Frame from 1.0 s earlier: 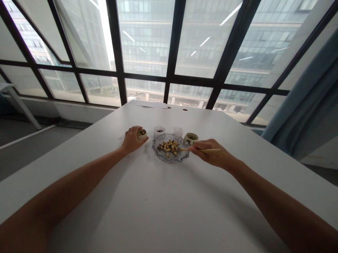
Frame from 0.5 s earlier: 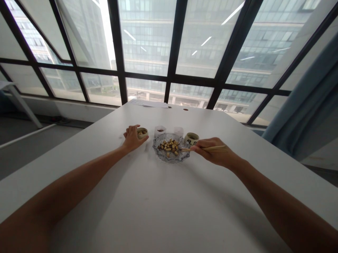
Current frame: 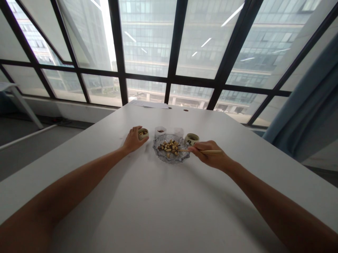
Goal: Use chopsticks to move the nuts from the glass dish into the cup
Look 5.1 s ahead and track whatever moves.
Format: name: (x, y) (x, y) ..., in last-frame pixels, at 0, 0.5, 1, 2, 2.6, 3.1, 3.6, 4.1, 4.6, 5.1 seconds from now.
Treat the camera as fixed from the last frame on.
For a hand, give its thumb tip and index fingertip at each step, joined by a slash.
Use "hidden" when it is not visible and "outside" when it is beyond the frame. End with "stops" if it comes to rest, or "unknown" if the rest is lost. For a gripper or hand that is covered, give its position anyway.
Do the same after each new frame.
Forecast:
pair of wooden chopsticks: (201, 151) (206, 144) (204, 146) (210, 135) (230, 130) (230, 131) (225, 133) (203, 144) (201, 149) (200, 157)
left hand: (146, 137)/(142, 128) (147, 137)/(142, 128) (147, 137)/(143, 129) (148, 139)/(142, 129) (196, 147)/(191, 133) (193, 148)/(192, 135) (195, 146)/(189, 134) (150, 128)/(148, 124) (147, 131)/(142, 128) (147, 131)/(143, 131)
right hand: (189, 148)/(200, 156) (195, 139)/(200, 150) (192, 141)/(197, 152) (212, 122)/(206, 134) (223, 121)/(221, 133) (220, 123)/(219, 134) (218, 124)/(216, 134) (195, 138)/(197, 149) (198, 140)/(195, 150) (197, 149)/(193, 158)

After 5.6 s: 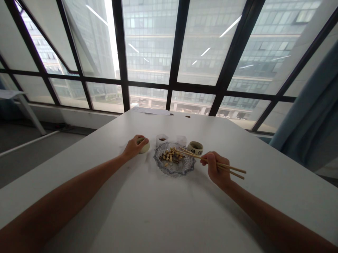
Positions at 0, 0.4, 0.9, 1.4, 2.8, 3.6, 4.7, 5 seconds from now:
pair of wooden chopsticks: (211, 162) (205, 165) (207, 161) (203, 163) (200, 169) (201, 166) stops
right hand: (208, 154)/(202, 162) (197, 157)/(197, 167) (202, 153)/(198, 160) (196, 156)/(194, 164) (187, 162)/(191, 172) (188, 159)/(192, 169) (191, 159)/(195, 169) (192, 158)/(196, 169)

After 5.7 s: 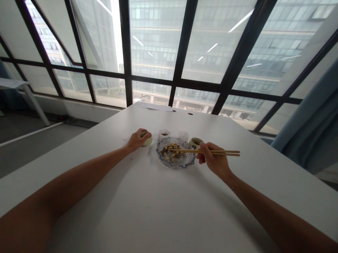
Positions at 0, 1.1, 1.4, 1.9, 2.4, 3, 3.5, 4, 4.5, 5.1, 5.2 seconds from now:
pair of wooden chopsticks: (204, 152) (231, 140) (229, 143) (231, 143) (228, 141) (204, 153) (202, 155) (193, 156) (194, 156) (199, 149) (201, 149)
left hand: (150, 134)/(147, 133) (197, 151)/(194, 136) (197, 153)/(195, 140) (198, 152)/(194, 140) (182, 135)/(178, 130) (150, 133)/(145, 128) (151, 134)/(145, 129) (151, 134)/(145, 129) (151, 134)/(145, 129) (152, 144)/(147, 132) (152, 143)/(147, 132)
right hand: (200, 143)/(199, 153) (236, 131)/(231, 139) (233, 133)/(229, 142) (238, 134)/(228, 142) (233, 128)/(222, 140) (199, 145)/(198, 155) (194, 149)/(194, 155) (186, 153)/(187, 157) (186, 151)/(189, 159) (197, 141)/(198, 151) (198, 140)/(199, 151)

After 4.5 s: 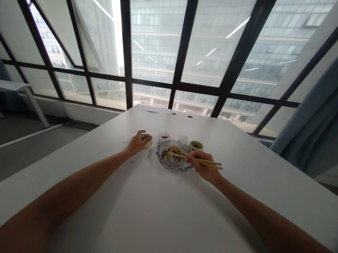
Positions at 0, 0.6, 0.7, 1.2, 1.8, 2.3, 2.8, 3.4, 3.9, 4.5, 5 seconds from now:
pair of wooden chopsticks: (194, 160) (199, 152) (200, 152) (195, 156) (205, 150) (202, 144) (200, 139) (206, 144) (203, 143) (200, 145) (209, 148)
left hand: (151, 136)/(145, 132) (152, 147)/(147, 134) (152, 146)/(147, 134) (153, 147)/(148, 134) (155, 138)/(149, 129) (167, 140)/(167, 127) (167, 139)/(165, 127) (152, 142)/(148, 132) (150, 148)/(149, 135) (150, 146)/(145, 133) (150, 145)/(145, 133)
right hand: (186, 154)/(189, 162) (197, 144)/(198, 154) (197, 143)/(198, 154) (190, 149)/(192, 158) (201, 142)/(201, 152) (197, 137)/(197, 145) (197, 129)/(195, 139) (203, 134)/(200, 145) (204, 131)/(199, 142) (192, 131)/(191, 145) (198, 137)/(201, 150)

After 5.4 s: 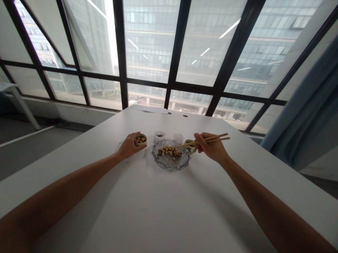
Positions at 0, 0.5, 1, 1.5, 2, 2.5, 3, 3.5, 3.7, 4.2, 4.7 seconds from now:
pair of wooden chopsticks: (202, 141) (195, 145) (197, 145) (198, 144) (205, 142) (216, 140) (211, 144) (211, 145) (199, 148) (197, 150) (203, 145)
left hand: (145, 145)/(141, 134) (145, 144)/(140, 133) (144, 143)/(139, 134) (145, 144)/(140, 133) (143, 143)/(139, 134) (179, 142)/(178, 129) (182, 140)/(186, 124) (180, 140)/(178, 129) (175, 137)/(172, 129) (143, 137)/(140, 132) (145, 143)/(138, 133)
right hand: (193, 134)/(195, 145) (185, 142)/(190, 150) (192, 138)/(193, 147) (199, 134)/(196, 144) (209, 130)/(206, 140) (214, 131)/(210, 140) (205, 137)/(203, 143) (205, 133)/(202, 146) (192, 142)/(194, 151) (190, 146)/(193, 155) (198, 138)/(197, 146)

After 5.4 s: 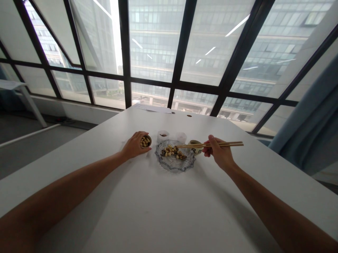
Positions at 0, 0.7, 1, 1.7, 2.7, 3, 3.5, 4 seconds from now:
pair of wooden chopsticks: (210, 145) (210, 144) (212, 141) (205, 140) (207, 158) (203, 157) stops
left hand: (150, 148)/(148, 135) (158, 134)/(153, 126) (165, 139)/(163, 126) (164, 138)/(161, 127) (149, 143)/(140, 132) stops
right hand: (209, 135)/(205, 144) (211, 134)/(206, 144) (212, 131)/(205, 140) (202, 129)/(198, 141) (202, 149)/(198, 156) (199, 150)/(197, 158) (193, 151)/(195, 160) (195, 150)/(196, 158)

